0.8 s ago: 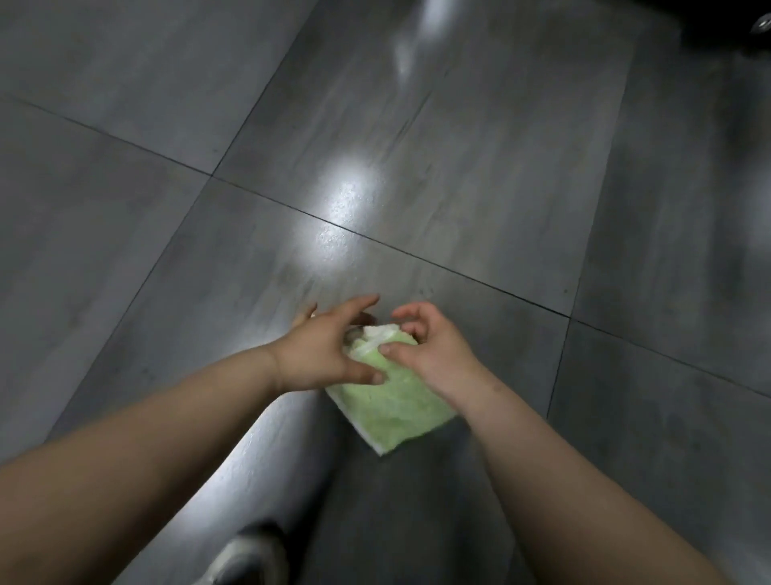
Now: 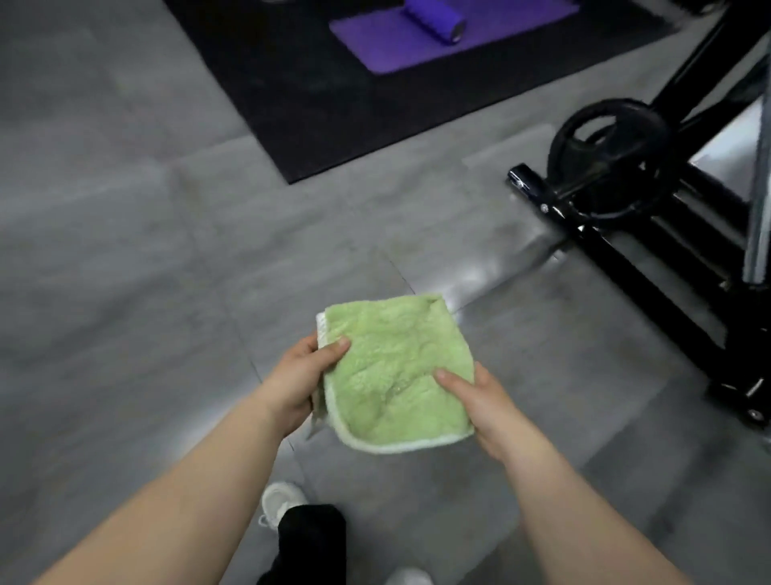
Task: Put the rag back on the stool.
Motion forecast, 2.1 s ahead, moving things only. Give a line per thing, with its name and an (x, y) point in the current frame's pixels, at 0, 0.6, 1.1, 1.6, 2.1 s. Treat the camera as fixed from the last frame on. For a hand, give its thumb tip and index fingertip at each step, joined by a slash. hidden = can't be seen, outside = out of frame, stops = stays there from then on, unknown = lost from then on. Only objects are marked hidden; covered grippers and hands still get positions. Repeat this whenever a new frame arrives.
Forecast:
green rag: (394, 374) outside outside outside outside
left hand: (350, 345)/(360, 339) outside outside outside outside
right hand: (424, 374)/(423, 361) outside outside outside outside

